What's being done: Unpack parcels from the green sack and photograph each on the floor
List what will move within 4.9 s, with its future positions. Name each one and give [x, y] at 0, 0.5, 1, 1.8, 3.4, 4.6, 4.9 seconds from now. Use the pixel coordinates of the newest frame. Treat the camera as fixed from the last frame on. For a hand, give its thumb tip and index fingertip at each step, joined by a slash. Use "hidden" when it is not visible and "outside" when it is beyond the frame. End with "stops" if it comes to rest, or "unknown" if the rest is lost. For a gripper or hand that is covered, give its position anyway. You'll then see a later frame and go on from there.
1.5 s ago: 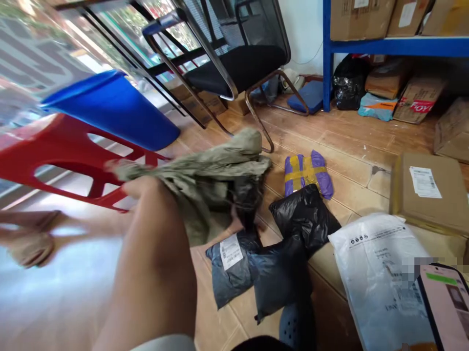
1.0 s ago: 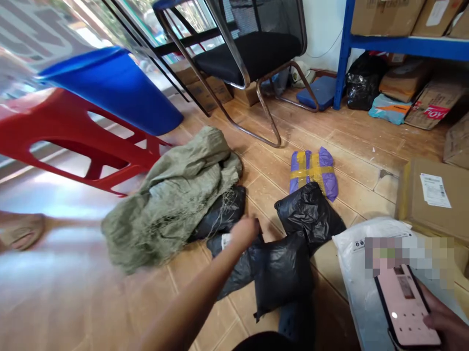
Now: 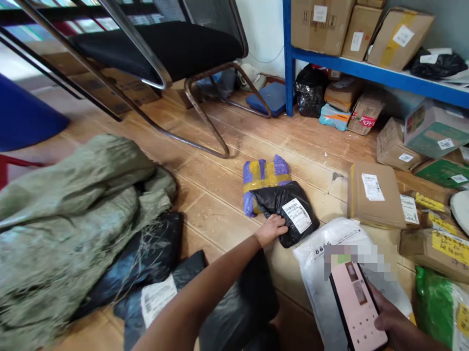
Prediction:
smartphone: [357, 302] [339, 245] [334, 228] [318, 202] [326, 219] [330, 233] [326, 235]
black plastic parcel: [289, 211] [314, 191] [314, 191] [314, 191] [314, 191] [324, 185] [325, 188]
purple parcel with yellow tape: [265, 179] [265, 179] [265, 179] [265, 179] [266, 182] [258, 207] [261, 208]
left hand: [286, 230]/[285, 236] [287, 218]/[296, 213] [275, 256]/[286, 253] [276, 260]/[287, 258] [261, 195]/[255, 196] [314, 216]/[315, 200] [281, 238]/[276, 216]
right hand: [377, 328]/[348, 279] [344, 266]/[339, 235] [335, 238]/[336, 220] [318, 219]/[318, 196] [334, 239]/[326, 211] [328, 254]/[334, 227] [323, 251]/[330, 227]

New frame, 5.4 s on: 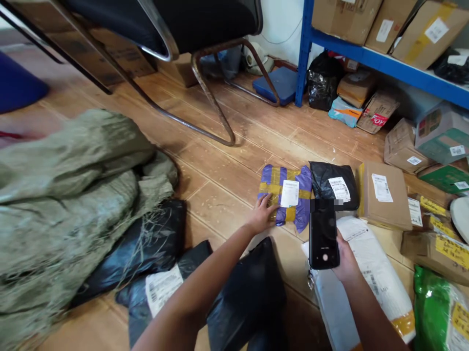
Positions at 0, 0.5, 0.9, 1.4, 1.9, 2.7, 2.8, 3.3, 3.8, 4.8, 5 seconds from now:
smartphone: [323, 234] [292, 204] [290, 203] [291, 204] [304, 220] [345, 244] [338, 254] [293, 323] [289, 347] [285, 348] outside
black plastic parcel: [246, 297] [246, 297] [246, 297] [246, 297] [257, 287] [273, 273] [275, 278] [259, 294] stops
left hand: [274, 221]/[279, 207] [260, 237]/[266, 232] [262, 238]/[268, 235] [259, 239]/[265, 234] unknown
right hand: [333, 234]/[325, 225] [290, 219]/[295, 200] [287, 224]/[294, 198] [291, 226]/[294, 196] [316, 248]/[306, 210] [357, 266]/[343, 234] [351, 282]/[336, 245] outside/[293, 308] outside/[291, 318] outside/[289, 318] outside/[289, 316]

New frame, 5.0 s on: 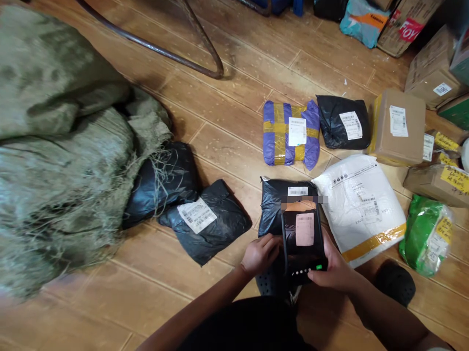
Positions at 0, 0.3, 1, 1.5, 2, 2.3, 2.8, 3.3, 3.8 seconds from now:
smartphone: [304, 241] [306, 242] [308, 225] [301, 223] [268, 194] [219, 159] [204, 155] [207, 155] [210, 154]
dark gray plastic parcel: [207, 221] [207, 221] [219, 220] [219, 191] [231, 130] stops
left hand: [277, 244]/[281, 243] [255, 232]/[258, 228] [207, 215]/[201, 216] [224, 177]/[221, 175] [232, 182]/[226, 170] [222, 190]/[221, 182] stops
right hand: [307, 275]/[304, 222] [318, 271]/[305, 226] [316, 254]/[314, 216] [309, 248]/[304, 211] [274, 210]/[269, 185] [222, 175]/[224, 153] [199, 171]/[210, 147] [203, 176]/[213, 147] [208, 177]/[214, 147]

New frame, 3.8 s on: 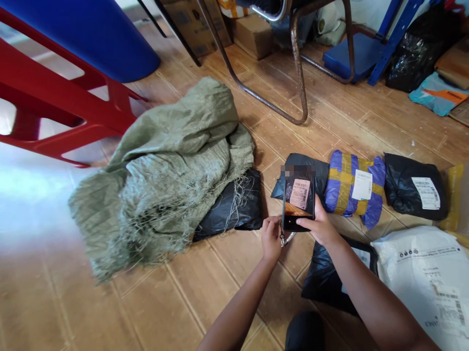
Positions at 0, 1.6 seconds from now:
smartphone: [299, 198] [374, 267]
right hand: [295, 221]/[302, 191] [388, 296]/[375, 252]

